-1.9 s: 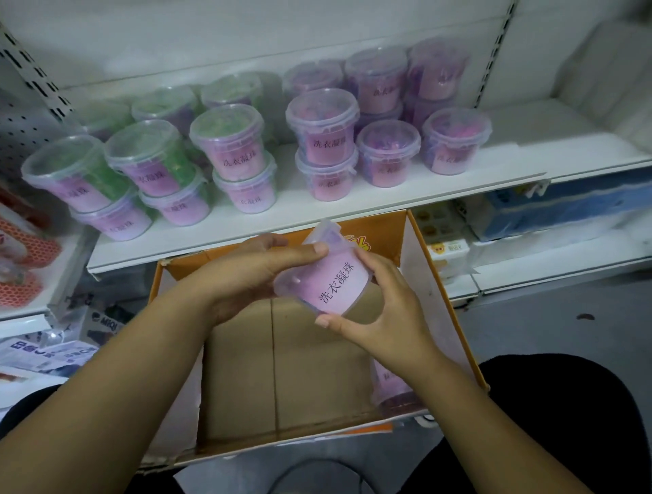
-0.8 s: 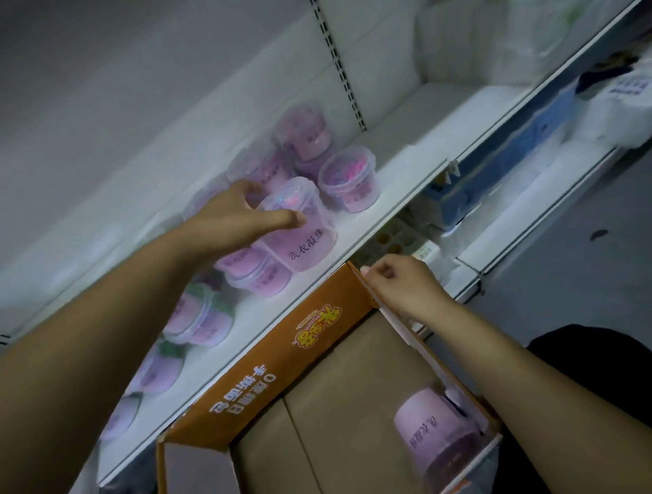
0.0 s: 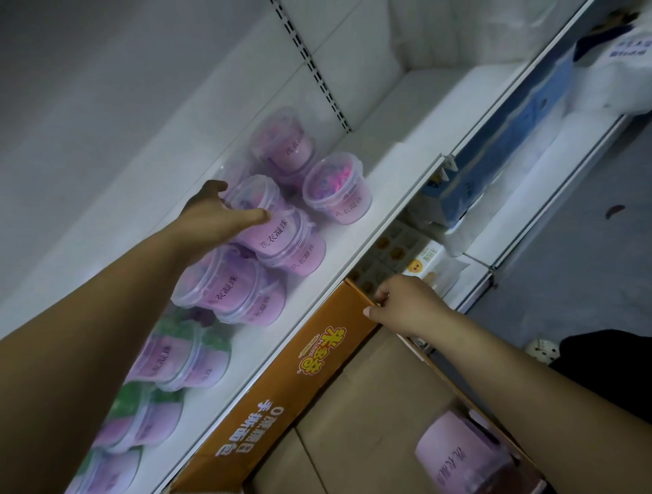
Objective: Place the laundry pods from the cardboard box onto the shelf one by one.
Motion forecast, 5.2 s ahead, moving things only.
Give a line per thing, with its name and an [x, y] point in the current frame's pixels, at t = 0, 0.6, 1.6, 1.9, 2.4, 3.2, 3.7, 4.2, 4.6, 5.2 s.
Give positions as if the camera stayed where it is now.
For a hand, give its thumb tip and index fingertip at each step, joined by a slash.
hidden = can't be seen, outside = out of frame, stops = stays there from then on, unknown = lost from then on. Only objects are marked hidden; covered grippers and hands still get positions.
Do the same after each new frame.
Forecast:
pink laundry pod tub: [464, 456] [464, 456] [457, 439] [448, 444] [350, 446] [323, 425] [313, 410] [317, 377] [321, 332] [332, 182]
left hand: [271, 210]/[230, 181] [270, 216]/[222, 188] outside outside outside outside/[278, 455] [255, 438]/[280, 438] [286, 421]/[269, 356] [320, 349]/[272, 293] [345, 174]/[297, 132]
right hand: [363, 305]/[374, 294] [360, 302]/[369, 299] outside/[421, 436] outside/[414, 452] [316, 453]/[332, 452] [305, 464]/[315, 404] [325, 462]/[319, 394] [334, 436]/[325, 346] [371, 373]/[375, 303] [385, 281]/[394, 266]

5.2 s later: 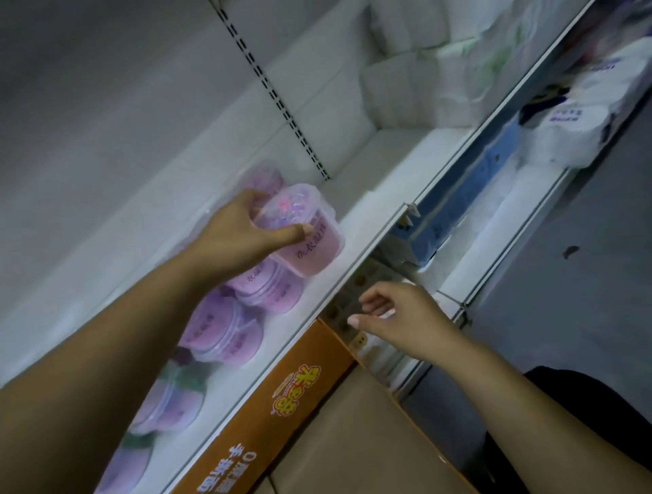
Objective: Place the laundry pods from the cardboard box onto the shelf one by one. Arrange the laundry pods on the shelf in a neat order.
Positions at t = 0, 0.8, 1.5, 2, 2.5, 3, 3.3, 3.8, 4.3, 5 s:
pink laundry pod tub: [252, 275] [252, 275] [252, 275] [252, 275] [237, 261] [249, 249] [254, 243] [260, 239] [260, 239] [269, 235]
pink laundry pod tub: [303, 230] [292, 206] [286, 208] [282, 210] [285, 210] [309, 190] [312, 186] [314, 186] [313, 185] [310, 193]
pink laundry pod tub: [279, 291] [279, 291] [279, 291] [279, 291] [275, 292] [285, 282] [289, 275] [294, 273] [295, 274] [299, 268]
pink laundry pod tub: [314, 239] [314, 239] [314, 239] [314, 239] [317, 240] [338, 221] [342, 219] stops
left hand: [309, 227]/[271, 188] [300, 199]/[264, 175] [284, 197]/[246, 183] [285, 307]/[265, 317] [296, 282]/[256, 304] [307, 269]/[269, 293] [312, 263]/[270, 285] [314, 261]/[272, 282] [317, 265]/[274, 281] [210, 411]/[173, 441]
right hand: [349, 321]/[358, 306] [335, 348]/[358, 353] [335, 330]/[351, 338] [330, 272]/[341, 239] [307, 260]/[324, 197] [327, 243]/[344, 185] [331, 240]/[350, 180] [333, 239]/[353, 178] [333, 247]/[357, 181] [261, 364]/[274, 315]

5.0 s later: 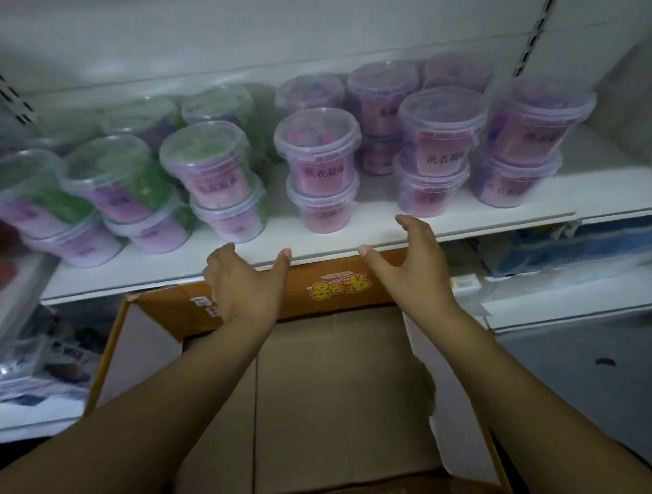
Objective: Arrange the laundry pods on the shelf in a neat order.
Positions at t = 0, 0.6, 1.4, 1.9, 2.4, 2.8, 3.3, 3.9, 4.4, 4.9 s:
stack of two pink laundry pod tubs: [321, 170] [326, 168] [345, 171] [343, 169] stops
stack of two green laundry pod tubs: [218, 181] [225, 179] [247, 180] [243, 179] [248, 184] stops
stack of two green laundry pod tubs: [127, 196] [127, 196] [127, 196] [127, 196] [127, 196] [127, 196] [137, 191] [140, 193] stops
left hand: [283, 246]/[230, 243] [259, 228]/[213, 229] [279, 232]/[224, 218] [278, 233]/[224, 221] [230, 275]/[204, 249] [120, 289]/[80, 284] [112, 255]/[66, 260] [114, 253]/[74, 261] [114, 257]/[74, 263] [108, 291]/[88, 292]
right hand: [363, 245]/[396, 213] [300, 222]/[357, 202] [323, 221]/[376, 205] [322, 221]/[372, 206] [309, 252]/[363, 227] [206, 286]/[249, 258] [135, 252]/[200, 214] [132, 243]/[199, 217] [135, 246]/[198, 222] [179, 278]/[206, 249]

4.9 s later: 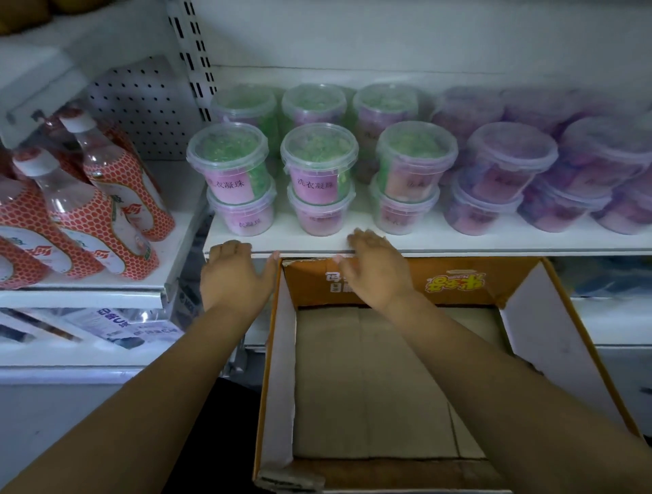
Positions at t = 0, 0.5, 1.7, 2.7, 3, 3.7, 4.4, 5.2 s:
stack of two pink laundry pod tubs: [596, 102] [596, 102] [591, 107] [625, 113] [629, 111] [638, 104] stops
stack of two pink laundry pod tubs: [535, 108] [535, 108] [515, 126] [544, 123] [545, 123] [560, 122] stops
stack of two pink laundry pod tubs: [467, 112] [467, 112] [467, 112] [467, 112] [467, 112] [467, 112] [459, 120] [490, 115]
stack of two green laundry pod tubs: [385, 110] [385, 110] [385, 110] [385, 110] [385, 110] [385, 110] [388, 107] [414, 109]
left hand: [274, 255]/[246, 253] [418, 225]/[389, 193] [552, 122]/[532, 97] [578, 122]/[558, 103] [578, 122]/[561, 102] [470, 86]/[453, 69] [405, 112]/[366, 90] [430, 110]/[390, 92]
right hand: [337, 252]/[351, 230] [506, 232]/[517, 202] [590, 111]/[629, 78] [623, 117]/outside [628, 117]/outside [510, 95]/[524, 74] [443, 111]/[469, 87] [475, 107]/[504, 91]

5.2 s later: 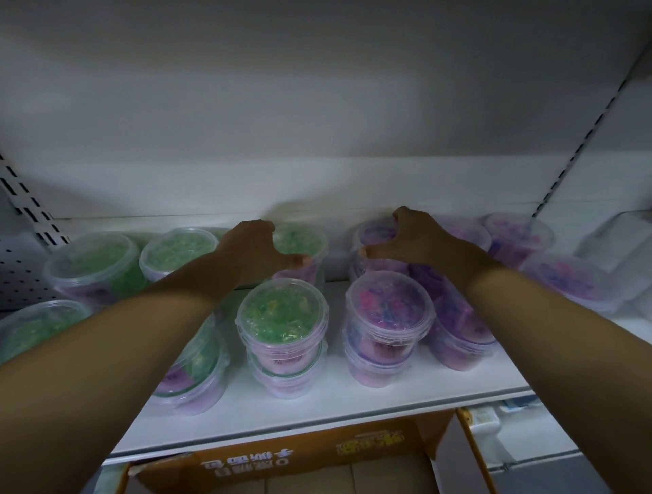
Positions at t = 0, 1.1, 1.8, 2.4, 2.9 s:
stack of two pink laundry pod tubs: [380, 251] [355, 255] [351, 249] stops
stack of two green laundry pod tubs: [297, 253] [266, 269] stops
stack of two green laundry pod tubs: [178, 255] [178, 255] [188, 260] [199, 257] [206, 255]
left hand: [310, 258]/[274, 231] [265, 238]/[230, 210] [84, 269]/[49, 237] [110, 273]/[75, 272] [110, 268]/[66, 251]
right hand: [361, 248]/[392, 224] [332, 237]/[363, 208] [131, 262]/[192, 225] [144, 273]/[200, 215] [140, 273]/[206, 215]

